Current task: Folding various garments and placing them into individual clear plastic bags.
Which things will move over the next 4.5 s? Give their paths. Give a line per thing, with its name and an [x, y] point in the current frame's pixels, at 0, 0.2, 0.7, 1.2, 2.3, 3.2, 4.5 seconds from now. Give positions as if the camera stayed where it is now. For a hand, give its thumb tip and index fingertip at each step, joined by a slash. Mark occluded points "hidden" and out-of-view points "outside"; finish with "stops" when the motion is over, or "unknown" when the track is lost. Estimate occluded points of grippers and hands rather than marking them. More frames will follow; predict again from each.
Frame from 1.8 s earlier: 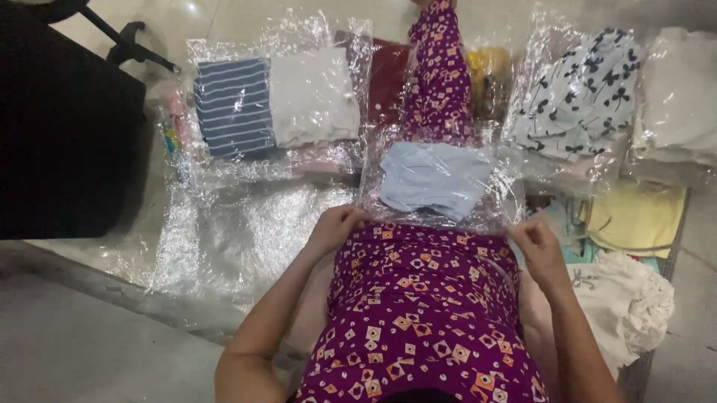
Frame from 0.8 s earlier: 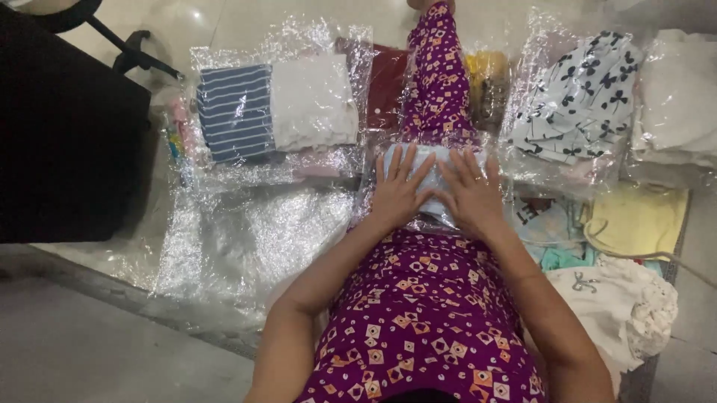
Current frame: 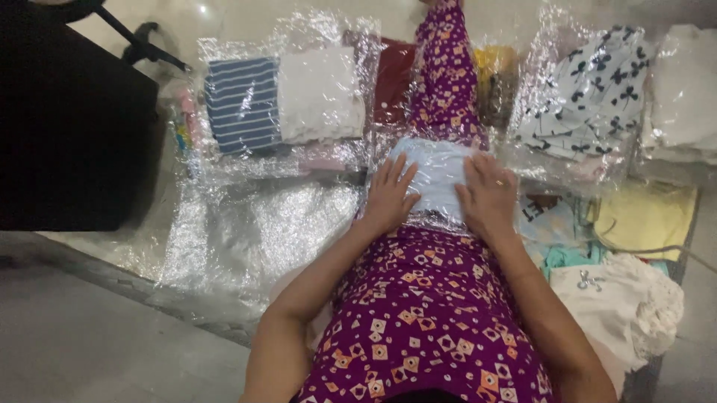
light blue garment in clear plastic bag: [437, 179] [439, 180] [434, 190] [236, 116] [260, 101] stops
pale yellow garment: [646, 221] [646, 221] [646, 221] [646, 221] [654, 214] [498, 168] [495, 130]
left hand: [420, 195]/[415, 164] [387, 199]/[364, 178] [374, 176]/[386, 179] [266, 169]/[277, 177] [417, 208]/[417, 209] [455, 220]/[460, 210] [385, 121]/[384, 109]
right hand: [454, 186]/[465, 161] [494, 200]/[526, 176] [514, 226]/[538, 181] [428, 225]/[426, 192] [628, 232]/[638, 222] [510, 170]/[508, 178] [495, 128]/[490, 99]

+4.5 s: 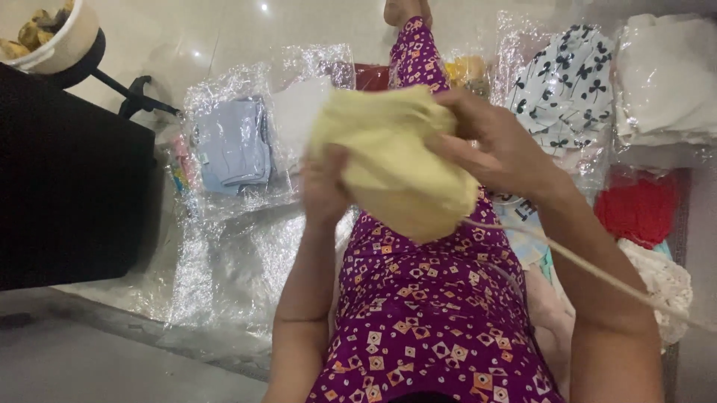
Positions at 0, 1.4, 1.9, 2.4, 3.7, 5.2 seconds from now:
pale yellow garment: [394, 159] [475, 183] [484, 136] [379, 213] [430, 199] [436, 204]
clear plastic bag: hidden hidden hidden hidden [272, 265] [398, 130]
left hand: [336, 150]/[338, 137] [358, 204]/[369, 191] [402, 171]/[415, 163] [389, 155]/[419, 147] [287, 256]/[275, 257] [420, 117]/[413, 95]
right hand: [432, 145]/[424, 118] [552, 161]/[546, 135] [504, 122]/[512, 94] [321, 247]/[317, 228] [455, 197]/[457, 178] [463, 161]/[450, 148]

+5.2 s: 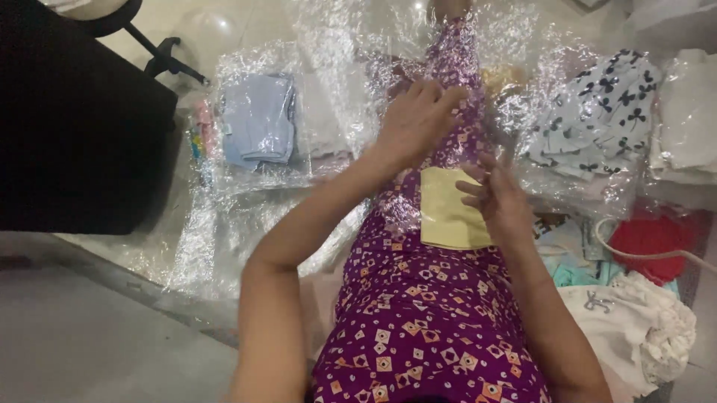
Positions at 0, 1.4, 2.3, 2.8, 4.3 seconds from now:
pale yellow garment: [462, 208] [469, 197] [518, 174] [471, 124] [452, 163]
clear plastic bag: [437, 129] [450, 123] [481, 140] [469, 167] [455, 165]
left hand: [463, 118]/[461, 95] [457, 118]/[457, 116] [504, 187]/[510, 182] [518, 243]/[518, 229] [371, 198]/[374, 208]
right hand: [499, 169]/[484, 156] [472, 207]/[453, 184] [535, 179]/[525, 171] [486, 120]/[473, 125] [548, 207]/[540, 217]

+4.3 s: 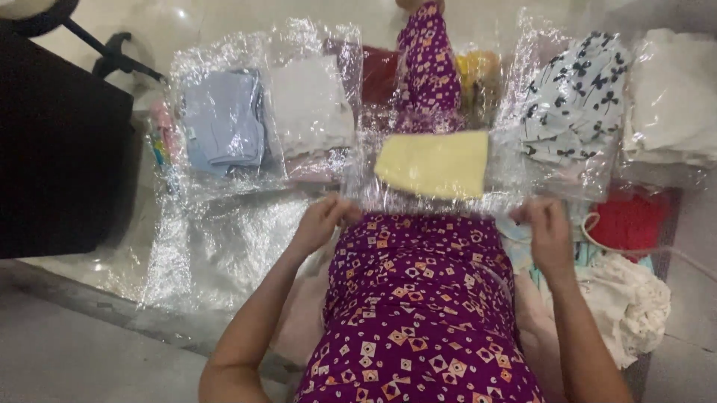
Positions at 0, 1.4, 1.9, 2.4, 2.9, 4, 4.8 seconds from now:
pale yellow garment: [434, 165] [437, 196] [453, 194] [284, 103] [282, 95] stops
clear plastic bag: [437, 168] [436, 203] [456, 200] [274, 116] [264, 110] stops
red strappy top: [630, 224] [630, 224] [630, 224] [630, 224] [630, 224] [559, 323] [423, 201]
left hand: [351, 204]/[356, 213] [381, 219]/[350, 187] [376, 199]/[380, 191] [307, 169]/[316, 175] [420, 216]/[419, 228] [447, 236]/[455, 225] [409, 188]/[403, 166]
right hand: [533, 204]/[526, 213] [494, 220]/[522, 194] [521, 229]/[519, 217] [467, 189]/[459, 172] [530, 241]/[524, 239] [584, 330]/[567, 306] [447, 192]/[443, 187]

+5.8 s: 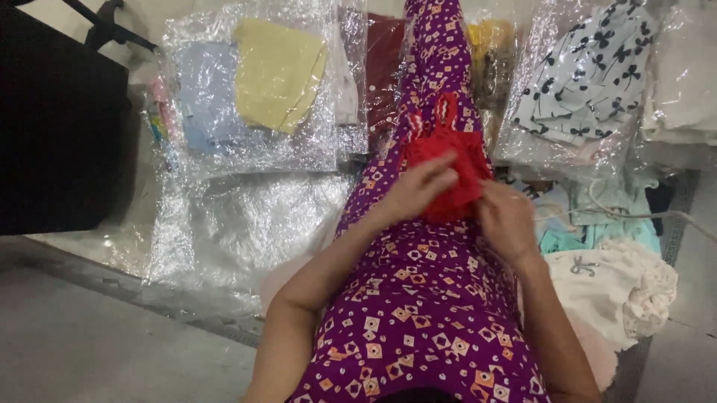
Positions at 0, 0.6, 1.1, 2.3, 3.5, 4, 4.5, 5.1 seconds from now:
red strappy top: [448, 174] [445, 172] [447, 175] [455, 186] [455, 186] [445, 184] [491, 219] [511, 196]
clear plastic bag: hidden [256, 238] [259, 232] [464, 144] [454, 105] [444, 97] [464, 121] [469, 132]
left hand: [456, 178]/[459, 154] [321, 214]/[304, 223] [289, 229]/[285, 224] [488, 49]/[488, 62] [476, 141]/[479, 128] [449, 89]/[449, 82] [458, 83]/[463, 71] [498, 132]/[517, 113]
right hand: [476, 201]/[472, 186] [450, 170]/[470, 137] [451, 173]/[466, 147] [516, 199]/[520, 132] [503, 154]/[521, 127] [431, 195]/[476, 133] [512, 225]/[510, 209] [516, 212]/[528, 183]

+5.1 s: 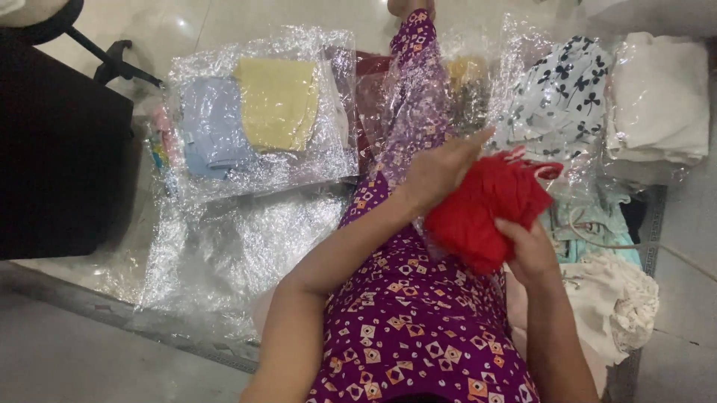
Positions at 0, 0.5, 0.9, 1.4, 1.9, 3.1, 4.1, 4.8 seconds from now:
red strappy top: [490, 207] [479, 145] [431, 103] [436, 117] [434, 109] [426, 190] [431, 181] [428, 184]
clear plastic bag: [448, 151] [458, 151] [438, 150] [447, 174] [448, 164] [433, 197] [438, 191] [431, 191]
left hand: [474, 150]/[489, 133] [476, 181]/[495, 164] [497, 232]/[507, 226] [386, 177]/[388, 200] [387, 157]/[393, 156] [423, 199]/[418, 163] [445, 159]/[438, 125] [444, 169]/[431, 126]
right hand: [498, 224]/[507, 196] [486, 164]/[488, 153] [452, 121]/[441, 125] [493, 211]/[473, 217] [526, 111]/[529, 115] [439, 191]/[443, 161] [508, 191]/[512, 195] [450, 204]/[457, 178]

